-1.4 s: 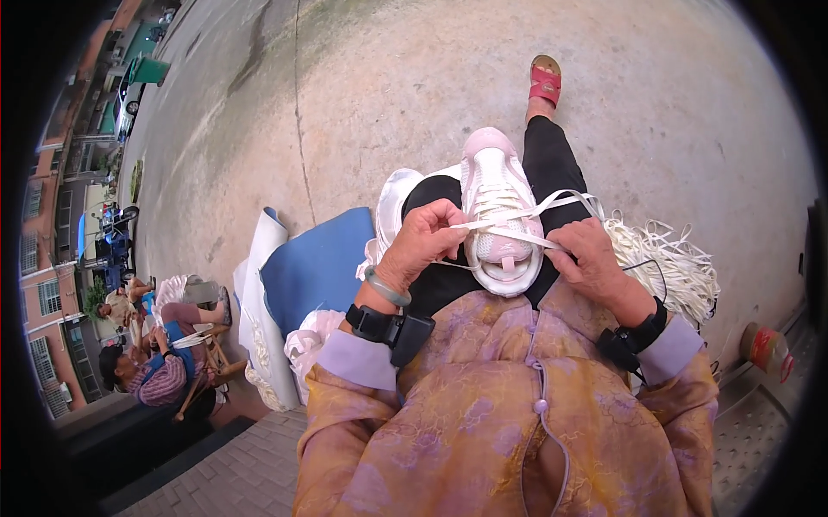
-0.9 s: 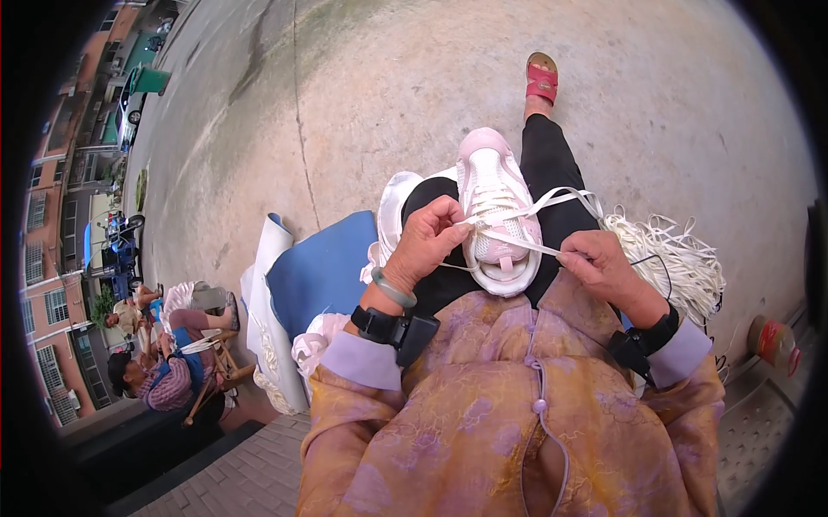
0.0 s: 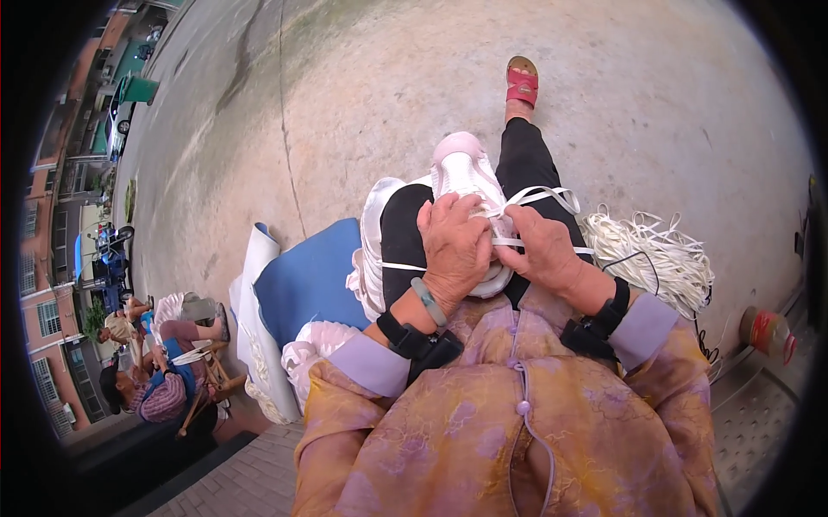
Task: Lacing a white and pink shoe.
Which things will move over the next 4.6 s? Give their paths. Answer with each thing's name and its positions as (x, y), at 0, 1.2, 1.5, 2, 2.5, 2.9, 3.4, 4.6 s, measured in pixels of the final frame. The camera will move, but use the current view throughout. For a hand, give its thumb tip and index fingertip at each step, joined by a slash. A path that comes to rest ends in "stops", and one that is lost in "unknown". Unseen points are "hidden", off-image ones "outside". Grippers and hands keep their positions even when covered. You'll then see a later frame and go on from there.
white shoelace: (497, 213) (474, 223) stops
left hand: (486, 234)/(486, 227) (369, 272)/(370, 271) (323, 310)/(322, 309) (434, 254)/(432, 228) (439, 224)/(442, 220) (431, 233)/(430, 230) (437, 257)/(429, 256) (422, 299)/(419, 296)
right hand: (501, 251)/(507, 210) (513, 240)/(510, 206) (511, 240)/(505, 211) (513, 246)/(518, 216) (531, 233)/(532, 232) (561, 236)/(563, 219) (586, 233)/(591, 228) (507, 205)/(497, 200)

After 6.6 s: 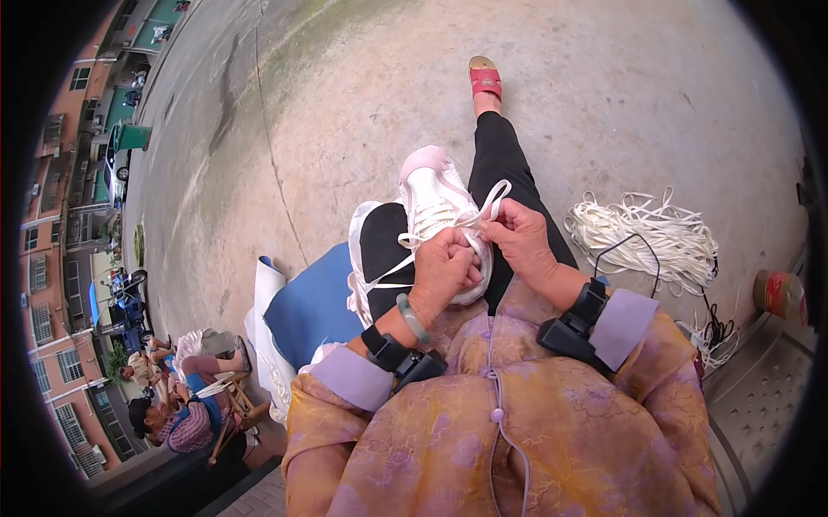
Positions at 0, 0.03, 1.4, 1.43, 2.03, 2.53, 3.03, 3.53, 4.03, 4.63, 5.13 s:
left hand: (470, 250)/(474, 248) (470, 249)/(474, 248) (473, 246)/(477, 240) (473, 246)/(477, 240) (473, 247)/(478, 240) (473, 249)/(480, 239) (473, 244)/(479, 247) (421, 300)/(419, 308) (408, 273)/(400, 253) (351, 274)/(351, 275) (365, 237)/(377, 246)
right hand: (480, 224)/(482, 224) (480, 224)/(482, 224) (488, 224)/(493, 225) (488, 223)/(493, 224) (487, 228)/(492, 226) (485, 225)/(495, 225) (486, 229)/(487, 232) (495, 216)/(496, 216) (495, 226)/(499, 218) (464, 254)/(461, 259) (450, 266)/(453, 274)

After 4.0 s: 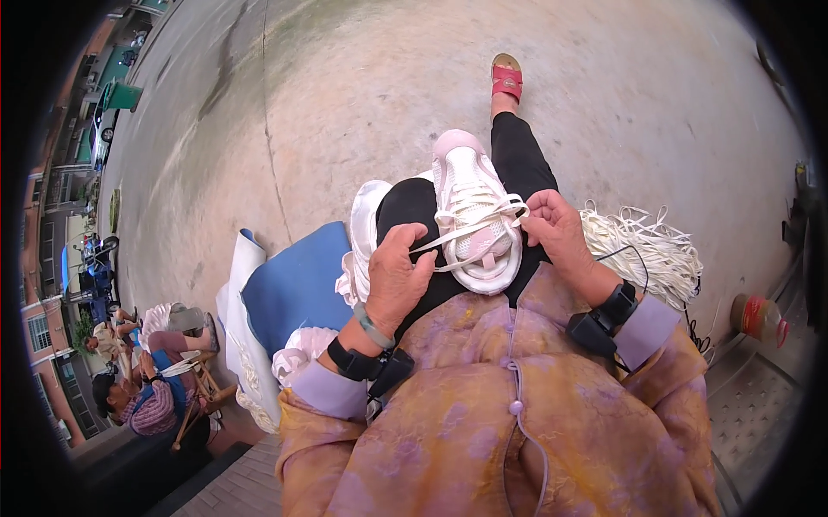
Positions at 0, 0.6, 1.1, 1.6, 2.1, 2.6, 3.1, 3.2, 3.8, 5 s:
white and pink shoe upper: (474, 212) (479, 210) (483, 206) (482, 207) (484, 206) (485, 205) (484, 205) (484, 204) (477, 205) (494, 210)
white and pink shoe upper: (365, 212) (365, 212) (365, 212) (365, 212) (365, 212) (365, 212) (365, 212) (365, 212) (365, 212) (381, 222)
left hand: (429, 255)/(423, 233) (360, 251)/(359, 253) (386, 211)/(397, 222) (423, 218)/(435, 230) (444, 226)/(446, 245) (444, 225)/(447, 240) (444, 229)/(447, 236) (451, 228)/(451, 232) (439, 223)/(445, 232) (365, 234)/(358, 231)
right hand: (524, 217)/(526, 210) (495, 241)/(490, 246) (475, 252)/(476, 261) (464, 252)/(467, 265) (473, 247)/(476, 258) (473, 248)/(472, 252) (473, 246)/(467, 245) (473, 247)/(466, 244) (464, 243)/(469, 251) (569, 231)/(573, 240)

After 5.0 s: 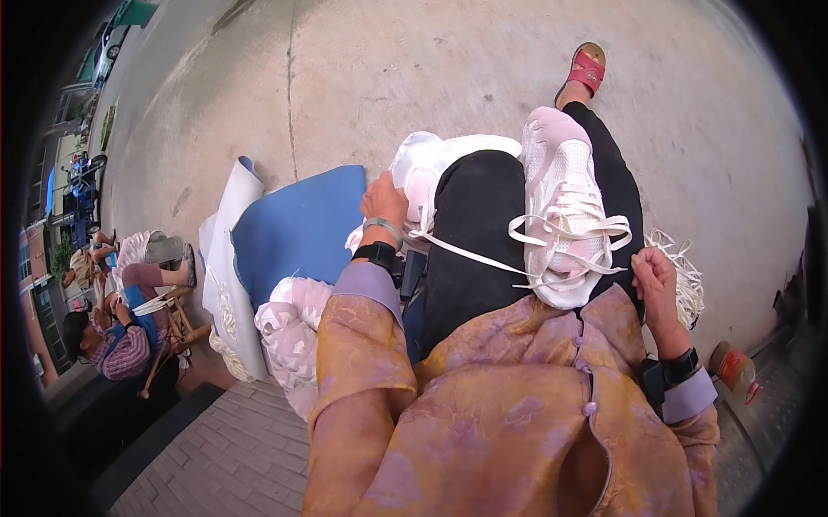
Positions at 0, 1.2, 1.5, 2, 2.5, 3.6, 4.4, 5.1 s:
white and pink shoe upper: (564, 209) (559, 204) (590, 200) (583, 219) hidden hidden hidden hidden
white and pink shoe upper: (418, 181) (473, 208) (466, 206) (513, 242) (566, 218) (584, 239) (573, 222) (576, 229)
left hand: (399, 191)/(390, 186) (427, 216)/(418, 226) (503, 232)/(457, 184) (512, 305)/(498, 236) (605, 294)/(625, 269) (531, 285)/(523, 247) (535, 251)/(530, 215) (447, 319)/(430, 337)
right hand: (635, 258)/(635, 267) (595, 253)/(608, 246) (617, 240)/(632, 240) (598, 226)/(613, 225) (608, 237)/(606, 226) (602, 297)/(633, 241) (596, 265)/(605, 208) (601, 274)/(616, 211)

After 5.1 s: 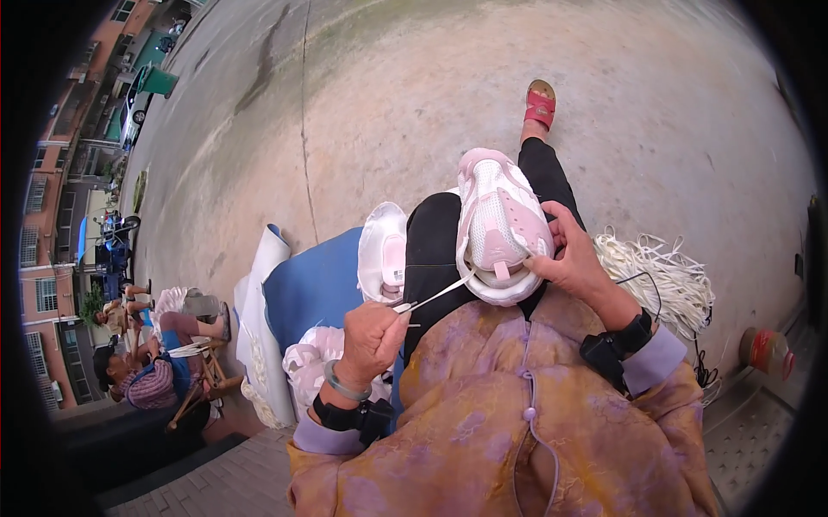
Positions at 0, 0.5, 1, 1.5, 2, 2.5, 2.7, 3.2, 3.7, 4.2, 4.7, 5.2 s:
white and pink shoe upper: (501, 229) (519, 230) (509, 235) (502, 229) (501, 224) (499, 225) (493, 224) (484, 224) (476, 230) (461, 238) stops
left hand: (402, 310)/(392, 327) (476, 300)/(465, 299) (476, 292)/(462, 291) (466, 292)/(451, 294) (475, 269)/(459, 276) (486, 275)/(465, 280) (487, 277)/(464, 281) (477, 275)/(459, 277) (464, 285)/(454, 280) (455, 297)/(445, 288) (457, 303)/(453, 292) (455, 306)/(451, 295)
right hand: (533, 262)/(543, 208) (561, 293)/(576, 220) (547, 240)/(529, 209) (554, 213)/(538, 214) (542, 192)/(530, 198) (543, 194)/(540, 191) (513, 231)/(523, 194) (488, 253)/(501, 204) (599, 204)/(593, 201) (607, 262)/(604, 261) (598, 255)/(598, 259) (603, 252)/(606, 254)

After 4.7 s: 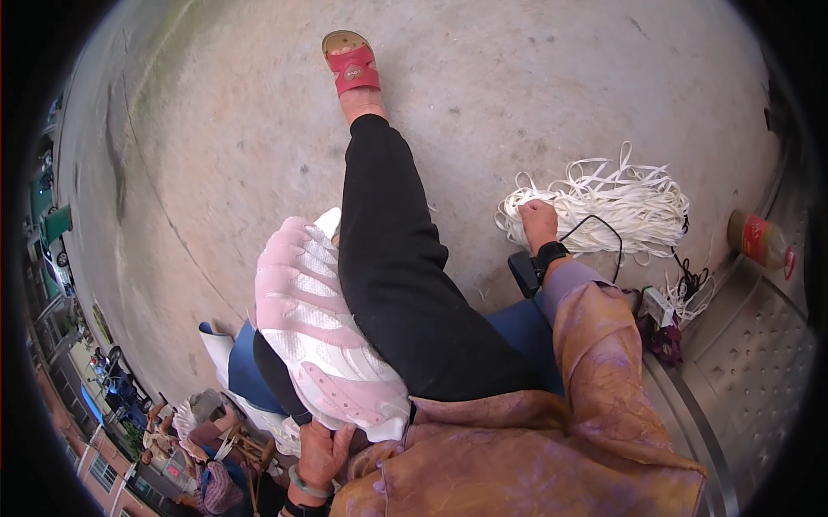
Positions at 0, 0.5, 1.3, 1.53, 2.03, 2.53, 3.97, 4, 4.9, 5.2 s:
white and pink shoe upper: (326, 333) (323, 334) (329, 336) (320, 338) (339, 339) (294, 393) (294, 393) (294, 393) (313, 375) (324, 363)
white shoelace: hidden hidden hidden (508, 198) (492, 236) (378, 401) (345, 397) (349, 397) (403, 367) (422, 349)
left hand: (352, 424)/(344, 408) (351, 427)/(344, 414) (356, 429)/(349, 413) (352, 428)/(342, 411) (381, 404)/(356, 397) (391, 438)/(380, 406) (315, 434)/(327, 427) (315, 432)/(329, 425) (333, 407)/(310, 389) (353, 407)/(311, 386)
right hand: (520, 207)/(523, 210) (525, 202)/(531, 199) (508, 209)/(513, 210) (504, 207)/(506, 207) (500, 240)/(503, 244) (397, 396)/(390, 383) (386, 349)/(409, 349) (395, 347)/(416, 347) (378, 415)/(370, 410) (399, 402)/(390, 401)

